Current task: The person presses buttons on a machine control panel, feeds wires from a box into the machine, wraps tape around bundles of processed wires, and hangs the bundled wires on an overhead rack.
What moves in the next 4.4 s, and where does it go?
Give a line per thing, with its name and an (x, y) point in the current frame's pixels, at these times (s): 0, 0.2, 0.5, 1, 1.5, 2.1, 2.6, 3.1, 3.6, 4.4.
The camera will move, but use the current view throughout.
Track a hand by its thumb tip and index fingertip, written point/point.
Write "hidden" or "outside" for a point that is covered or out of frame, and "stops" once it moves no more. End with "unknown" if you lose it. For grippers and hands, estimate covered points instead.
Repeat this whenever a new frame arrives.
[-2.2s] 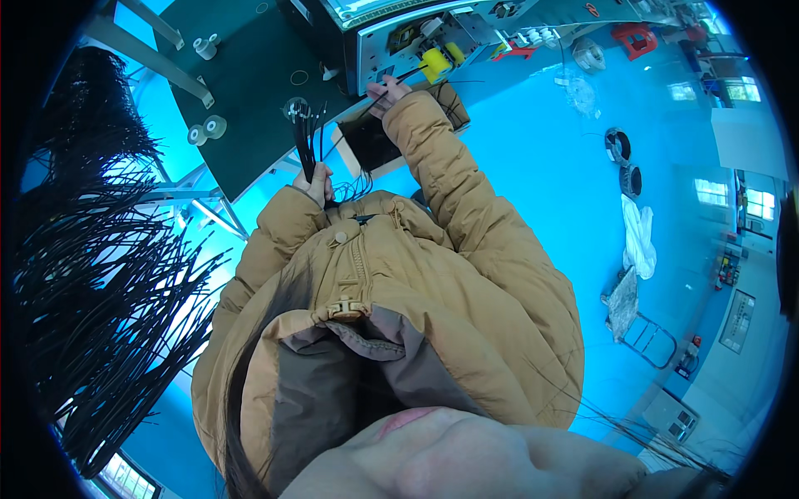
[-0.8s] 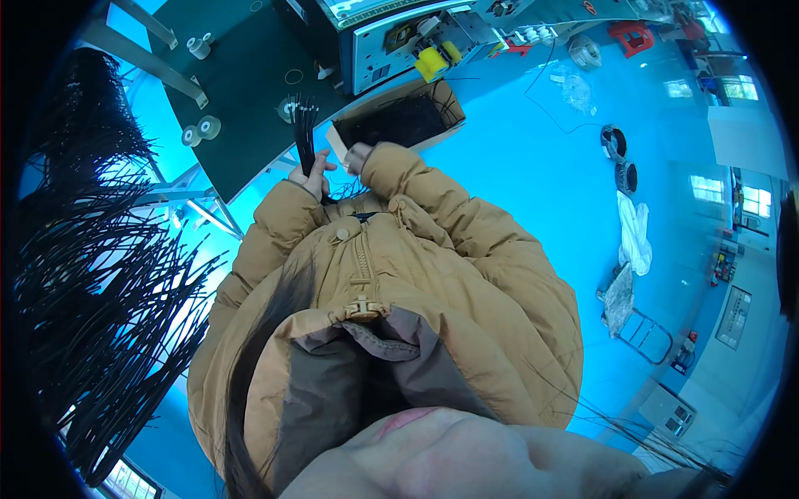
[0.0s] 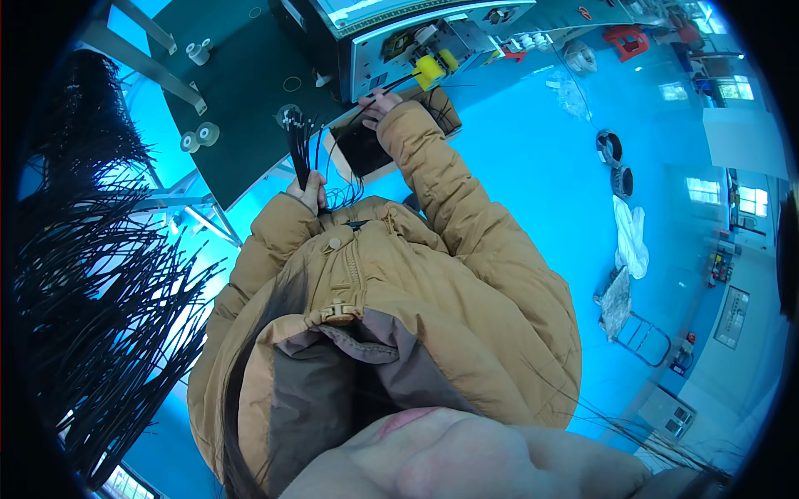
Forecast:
left hand: (315, 171)/(323, 182) (314, 170)/(323, 180) (317, 170)/(326, 180) (321, 171)/(327, 180) (318, 159)/(322, 157) (319, 173)/(322, 181) (331, 174)/(326, 173) (327, 170)/(323, 172) (329, 164)/(328, 167) (329, 167)/(328, 175)
right hand: (380, 95)/(375, 94) (385, 90)/(375, 93) (373, 108)/(364, 115) (386, 106)/(376, 111) (356, 184)/(347, 178) (363, 125)/(365, 115) (379, 94)/(369, 98) (383, 104)/(379, 109) (371, 150)/(365, 139) (346, 174)/(344, 169)

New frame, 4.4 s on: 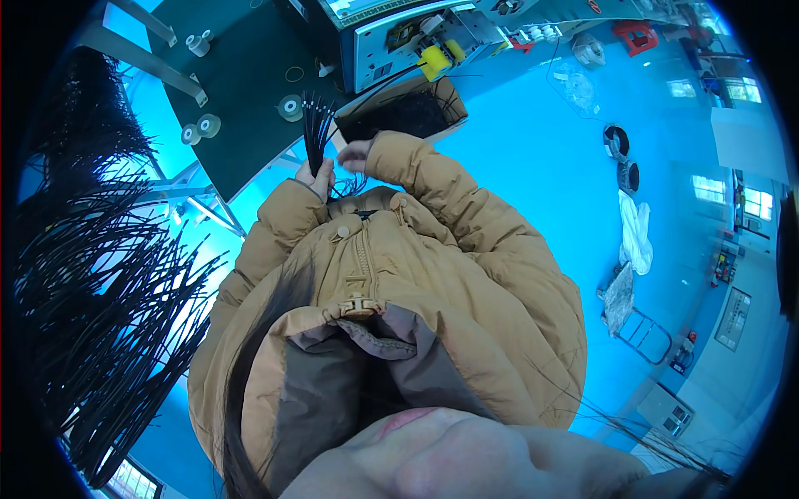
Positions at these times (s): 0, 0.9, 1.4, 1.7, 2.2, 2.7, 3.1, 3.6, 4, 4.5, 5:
left hand: (331, 158)/(330, 166) (326, 164)/(326, 167) (331, 163)/(328, 158) (326, 162)/(325, 148) (327, 161)/(329, 164) (331, 164)/(332, 169) (330, 161)/(330, 165) (333, 162)/(321, 152) (334, 158)/(335, 153) (333, 159)/(332, 180) (330, 164)/(332, 186)
right hand: (348, 166)/(346, 160) (380, 85)/(375, 85) (380, 103)/(372, 107) (360, 176)/(351, 168) (354, 173)/(349, 162) (384, 82)/(375, 85) (383, 91)/(372, 97) (384, 99)/(375, 107) (347, 185)/(345, 180) (364, 129)/(365, 120) (385, 86)/(376, 90)

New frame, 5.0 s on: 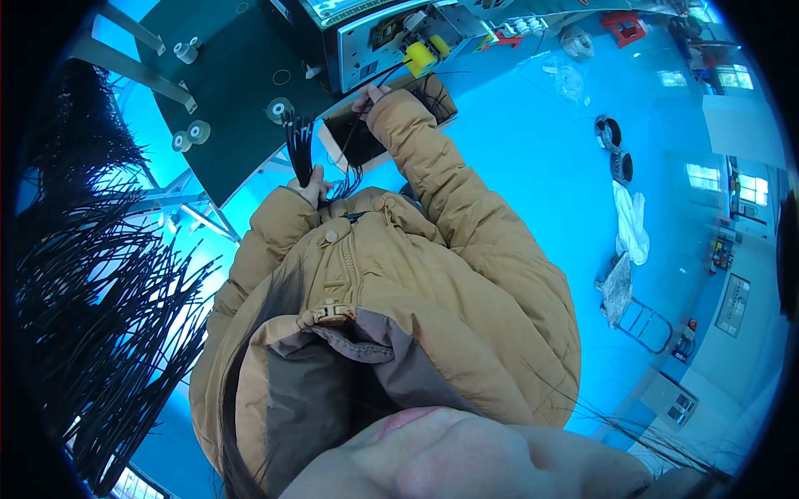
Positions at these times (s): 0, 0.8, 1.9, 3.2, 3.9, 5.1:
left hand: (318, 166)/(322, 188) (327, 165)/(329, 169) (320, 164)/(329, 176) (329, 165)/(337, 169) (317, 160)/(324, 174) (321, 162)/(325, 173)
right hand: (371, 86)/(362, 90) (374, 99)/(363, 107) (349, 114)/(346, 107) (363, 127)/(358, 127) (343, 160)/(343, 148) (370, 92)/(360, 99)

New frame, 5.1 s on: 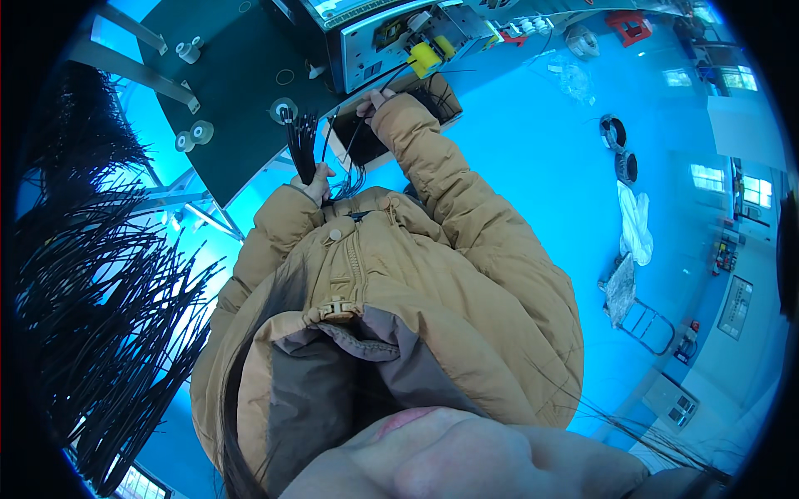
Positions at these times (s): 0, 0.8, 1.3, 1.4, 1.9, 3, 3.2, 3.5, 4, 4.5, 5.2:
bundle of black wires: (303, 160) (300, 154) (304, 162) (307, 161) (307, 164) (302, 152) (305, 154) (293, 151) (222, 147) (218, 135) (224, 134)
roll of clear tape: (282, 110) (282, 110) (282, 110) (282, 110) (282, 110) (282, 110) (282, 110) (282, 110) (282, 110) (282, 110) (260, 147)
left hand: (325, 163)/(329, 174) (320, 157)/(328, 156) (325, 167)/(330, 178) (326, 166)/(330, 179) (332, 171)/(332, 177) (323, 155)/(329, 152) (323, 157)/(331, 161) (310, 148)/(322, 162) (225, 188)/(247, 153) (246, 174)/(249, 179) (223, 171)/(240, 160)
right hand: (374, 93)/(364, 99) (344, 194)/(340, 186) (364, 93)/(368, 89) (368, 84)/(367, 83) (374, 88)/(368, 91) (354, 188)/(345, 177) (348, 198)/(334, 185) (331, 206)/(329, 180) (214, 196)/(217, 188) (201, 66)/(190, 79) (260, 154)/(250, 131)

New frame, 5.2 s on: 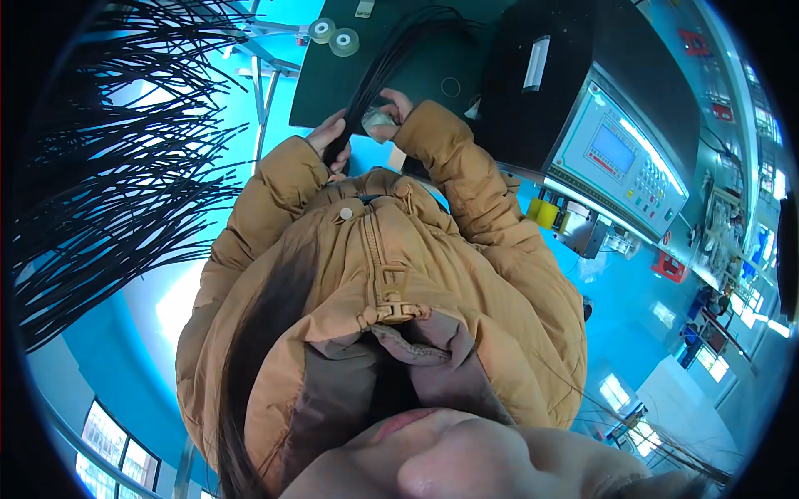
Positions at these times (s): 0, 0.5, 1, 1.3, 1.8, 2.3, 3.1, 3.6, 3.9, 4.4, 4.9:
bundle of black wires: (372, 85) (367, 86) (394, 86) (408, 93) (394, 87) (386, 85) (403, 91) (407, 99) (407, 96) (399, 90) (402, 90)
roll of clear tape: (380, 122) (377, 126) (364, 116) (363, 104) (369, 104) (382, 127) (372, 137) (364, 93) (368, 96) hidden hidden
left hand: (339, 117)/(357, 116) (343, 128)/(353, 125) (354, 134)/(350, 121) (360, 133)/(358, 121) (357, 123)/(364, 127) (352, 119)/(361, 121) (356, 134)/(351, 126) (362, 133)/(356, 127) (364, 128)/(363, 132) (362, 126)/(357, 130) (366, 121)/(362, 133)
right hand: (377, 133)/(387, 97) (370, 127)/(374, 116) (381, 111)/(378, 121) (379, 130)/(383, 131) (363, 111)/(364, 85) (380, 117)/(373, 115) (367, 114)/(376, 123) (390, 123)/(400, 125) (379, 120)/(387, 85) (373, 123)/(378, 110) (377, 130)/(374, 130)

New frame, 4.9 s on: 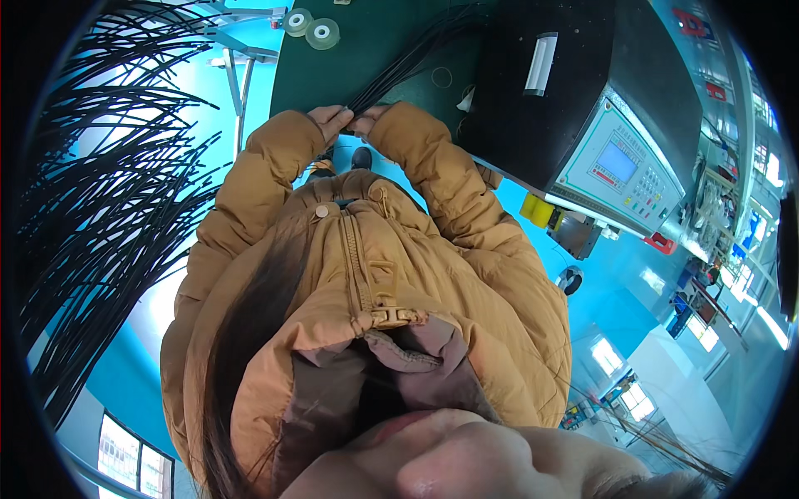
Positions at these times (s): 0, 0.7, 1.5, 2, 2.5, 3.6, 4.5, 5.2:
bundle of black wires: (387, 80) (359, 58) (342, 76) (243, 437) (84, 327) hidden hidden hidden
roll of clear tape: hidden (391, 128) hidden hidden hidden (398, 82) stops
left hand: (350, 116)/(346, 128) (344, 112)/(330, 100) (320, 127)/(294, 130) (158, 498)/(148, 476) unknown
right hand: (362, 127)/(358, 124) (383, 122)/(377, 120) (377, 102)/(371, 90) (389, 97)/(386, 90) (384, 97)/(382, 98) (510, 168)/(506, 146) (442, 260)/(440, 248) (415, 224)/(410, 223)

